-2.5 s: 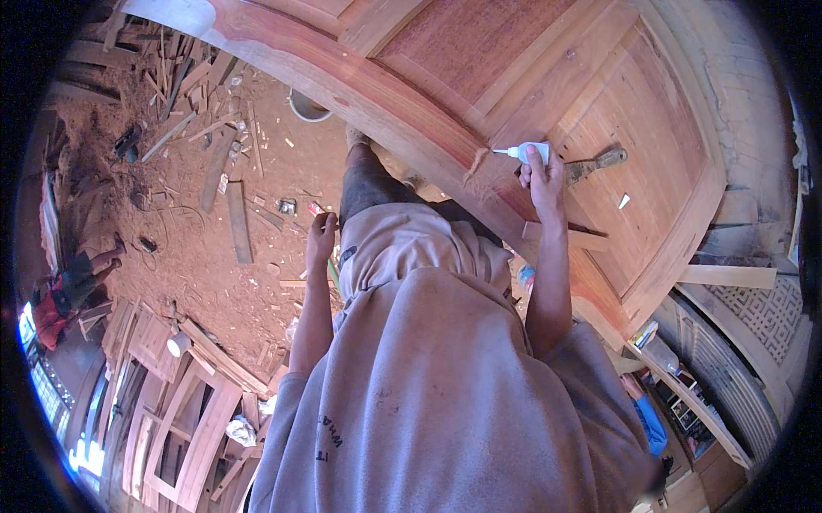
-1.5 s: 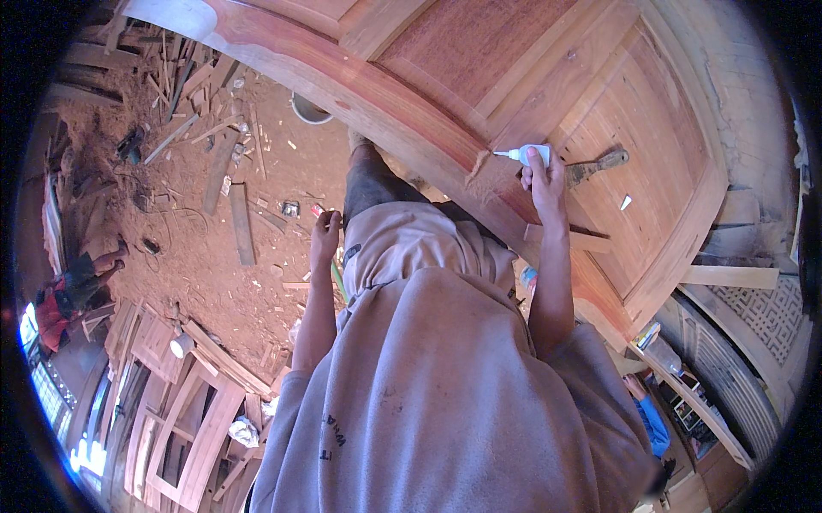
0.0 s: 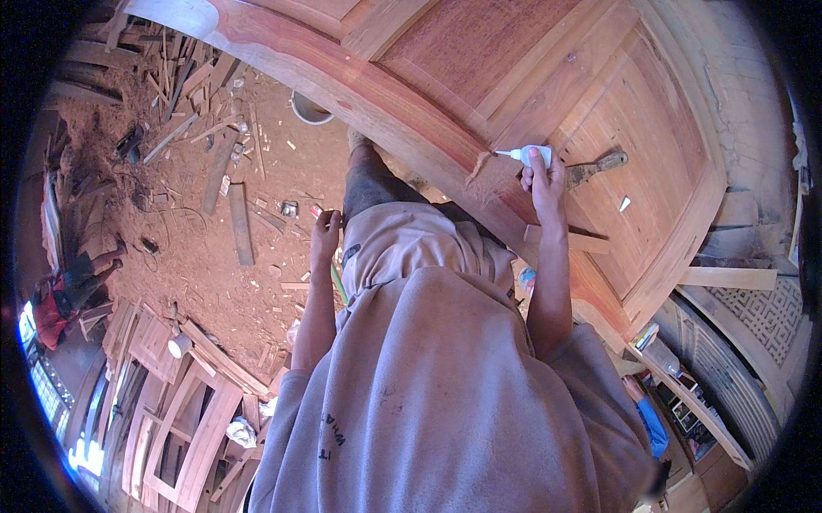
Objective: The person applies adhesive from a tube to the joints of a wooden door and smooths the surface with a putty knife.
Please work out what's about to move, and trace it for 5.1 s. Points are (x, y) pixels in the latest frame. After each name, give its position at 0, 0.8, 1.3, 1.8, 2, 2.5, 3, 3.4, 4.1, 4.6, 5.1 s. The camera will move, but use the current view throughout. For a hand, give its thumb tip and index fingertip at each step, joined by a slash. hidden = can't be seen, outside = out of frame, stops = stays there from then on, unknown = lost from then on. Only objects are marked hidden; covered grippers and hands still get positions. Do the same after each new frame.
small white glue bottle: (532, 155) (531, 154) (531, 154) (530, 156) (530, 156) (530, 156) (546, 155) (519, 145) (360, 103) (313, 59) (323, 29)
thin flat wood strip: (569, 240) (569, 240) (569, 240) (569, 240) (569, 240) (569, 240) (569, 240) (569, 240) (558, 239) (518, 203) (458, 182)
left hand: (336, 213)/(336, 213) (336, 213)/(337, 213) (336, 213)/(337, 214) (335, 213)/(337, 213) (336, 212)/(337, 212) (336, 212)/(337, 213) (336, 211)/(336, 213) (347, 160)/(349, 153) (373, 104)/(380, 98) (325, 58)/(336, 58) (332, 31)/(340, 37)
right hand: (533, 148)/(527, 157) (534, 148)/(527, 156) (535, 148)/(527, 156) (533, 148)/(526, 156) (532, 149)/(526, 155) (531, 149)/(525, 157) (554, 152)/(542, 152) (528, 156)/(520, 142) (559, 247)/(569, 228) (497, 217)/(526, 212) (436, 204)/(465, 191)

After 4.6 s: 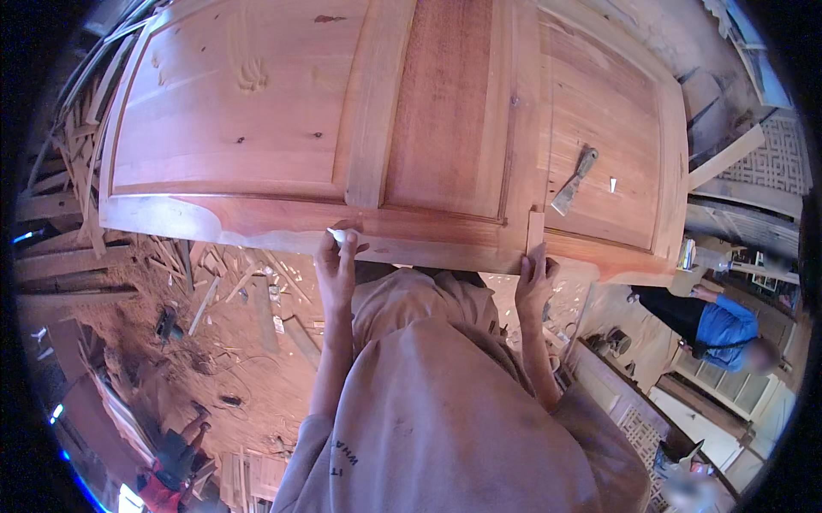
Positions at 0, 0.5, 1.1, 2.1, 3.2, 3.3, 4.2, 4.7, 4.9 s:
small white glue bottle: (339, 235) (330, 207) (341, 198) (499, 229) (312, 237) (302, 222) (313, 218) stops
thin flat wood strip: (536, 241) (487, 254) (460, 261) (568, 257) (590, 226) stops
left hand: (351, 233)/(353, 223) (339, 206)/(346, 205) (352, 200)/(358, 192) (508, 229)/(505, 225) (322, 232)/(313, 231) (312, 217)/(302, 217) (319, 212)/(307, 209) stops
right hand: (526, 260)/(545, 243) (480, 277)/(496, 258) (476, 288)/(486, 265) (579, 226)/(593, 216) (453, 194)/(449, 160) (402, 166)/(400, 129) (331, 109)/(353, 58) (259, 97)/(278, 53) (254, 88)/(266, 47)

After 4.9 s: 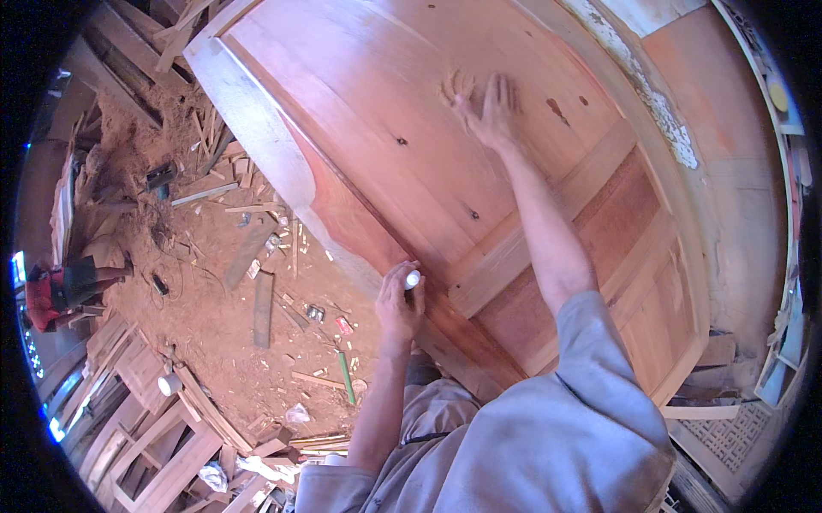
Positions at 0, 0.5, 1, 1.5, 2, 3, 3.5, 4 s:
small white glue bottle: (412, 278) (416, 279) (420, 276) (421, 272) (439, 252) (612, 367) (588, 346) (494, 399)
wooden-handled putty knife: (607, 385) (607, 385) (607, 385) (607, 385) (607, 385) (618, 369) (599, 371) (530, 403)
left hand: (421, 276)/(413, 266) (425, 279)/(416, 265) (428, 277)/(419, 263) (429, 275)/(420, 263) (414, 265)/(400, 249) (607, 372)/(614, 358) (603, 351)/(591, 338) (520, 390)/(501, 376)
right hand: (456, 100)/(495, 74) (451, 120)/(472, 80) (445, 104)/(437, 84) (468, 120)/(460, 114) (490, 158)/(480, 149) (595, 408)/(596, 402) (583, 376)/(585, 370) (592, 400)/(602, 392)

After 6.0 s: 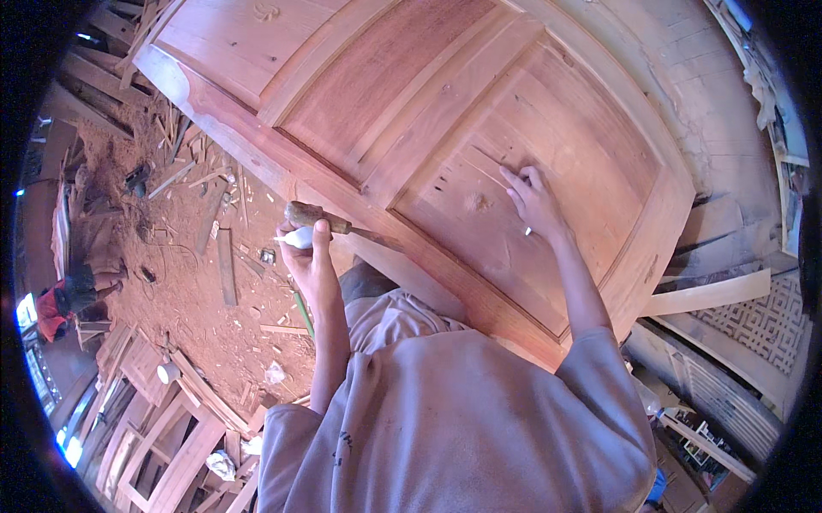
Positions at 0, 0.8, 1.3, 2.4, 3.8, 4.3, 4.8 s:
small white glue bottle: (299, 237) (280, 255) (273, 266) (268, 259) (269, 262) (267, 269) (269, 270)
wooden-handled putty knife: (340, 226) (316, 251) (305, 258) (315, 249) (311, 249) (304, 258) (307, 258)
thin flat wood strip: (498, 172) (502, 204) hidden (510, 223) (462, 214) (506, 198) (466, 226)
small white conical cap: (528, 231) (528, 231) (528, 231) (586, 283) (602, 274) stops
left hand: (321, 221)/(308, 221) (296, 239)/(287, 232) (287, 248)/(281, 245) (283, 241)/(275, 233) (284, 243)/(276, 242) (280, 251)/(270, 248) (284, 252)/(275, 250)
right hand: (514, 192)/(511, 169) (503, 226)/(511, 207) (477, 190)/(481, 188) (583, 275)/(587, 276) (488, 253)/(471, 229) (514, 235)/(512, 214) (488, 260)/(477, 238)

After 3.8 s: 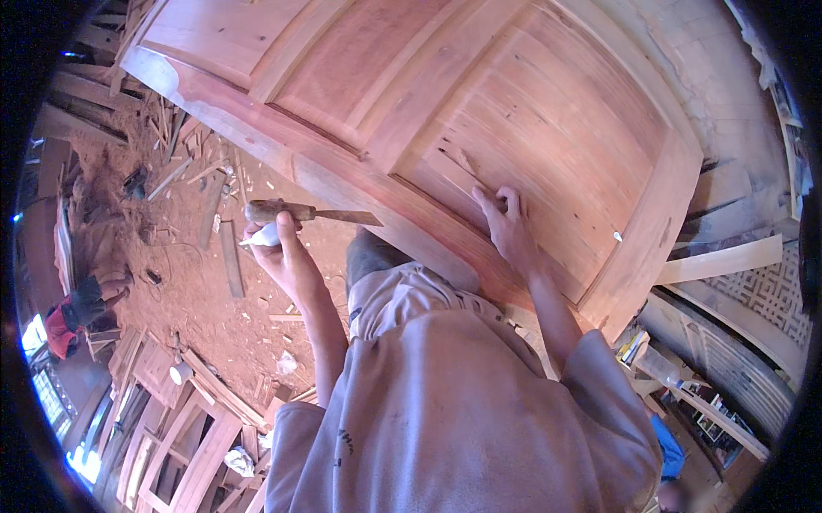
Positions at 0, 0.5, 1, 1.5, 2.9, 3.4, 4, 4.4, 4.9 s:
small white glue bottle: (266, 236) (264, 243) (267, 245) (268, 243) (267, 242) (264, 252) (263, 254) (266, 250) (265, 244)
thin flat wood strip: (469, 181) (513, 162) (473, 194) (520, 165) (463, 171) (467, 166) (487, 161) (475, 156) (471, 164)
left hand: (280, 213)/(273, 214) (277, 223)/(266, 221) (281, 223)/(272, 223) (282, 223)/(268, 223) (279, 219)/(275, 220) (274, 230)/(269, 230) (275, 231)/(270, 232) (278, 227)/(273, 228) (276, 222)/(271, 225)
right hand: (499, 217)/(480, 193) (524, 197)/(521, 175) (499, 225)/(487, 202) (524, 202)/(525, 180) (488, 207)/(472, 184) (489, 200)/(476, 181) (504, 192)/(498, 170) (496, 196)/(487, 174) (493, 199)/(482, 178)

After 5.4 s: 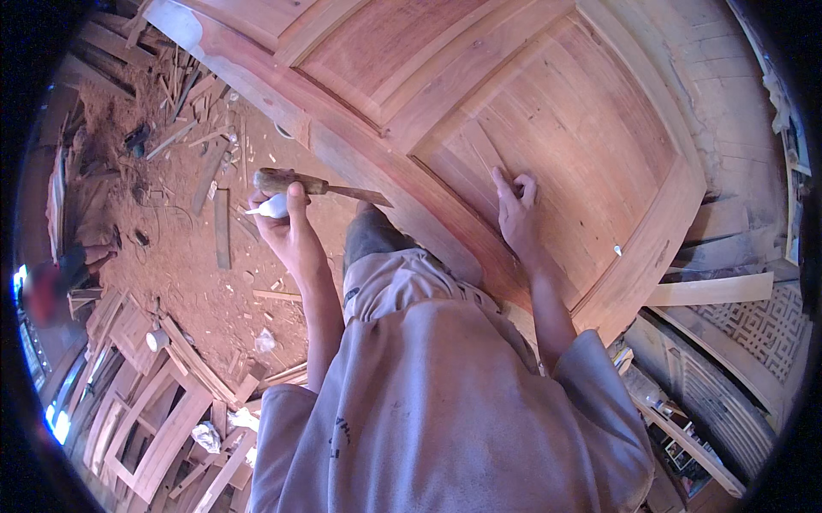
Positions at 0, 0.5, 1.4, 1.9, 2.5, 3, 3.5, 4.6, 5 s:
small white glue bottle: (272, 206) (273, 209) (271, 206) (273, 207) (274, 207) (273, 209) (279, 202) (281, 202) (328, 170)
wooden-handled putty knife: (321, 187) (320, 189) (320, 186) (322, 188) (325, 187) (322, 190) (328, 183) (331, 182) (380, 165)
thin flat wood strip: (488, 155) (469, 173) (477, 170) (503, 154) (481, 163) (464, 173) (532, 127) (461, 171) (539, 155)
left hand: (291, 183)/(284, 187) (289, 185)/(284, 190) (288, 184)/(282, 189) (291, 184)/(282, 190) (296, 184)/(284, 189) (290, 186)/(280, 183) (296, 181)/(285, 180) (301, 179)/(288, 182) (364, 155)/(341, 156)
right hand: (504, 195)/(498, 172) (494, 207)/(481, 187) (504, 204)/(497, 181) (519, 189)/(512, 167) (499, 201)/(493, 179) (494, 211)/(480, 189) (542, 164)/(539, 142) (493, 206)/(479, 184) (544, 195)/(552, 175)

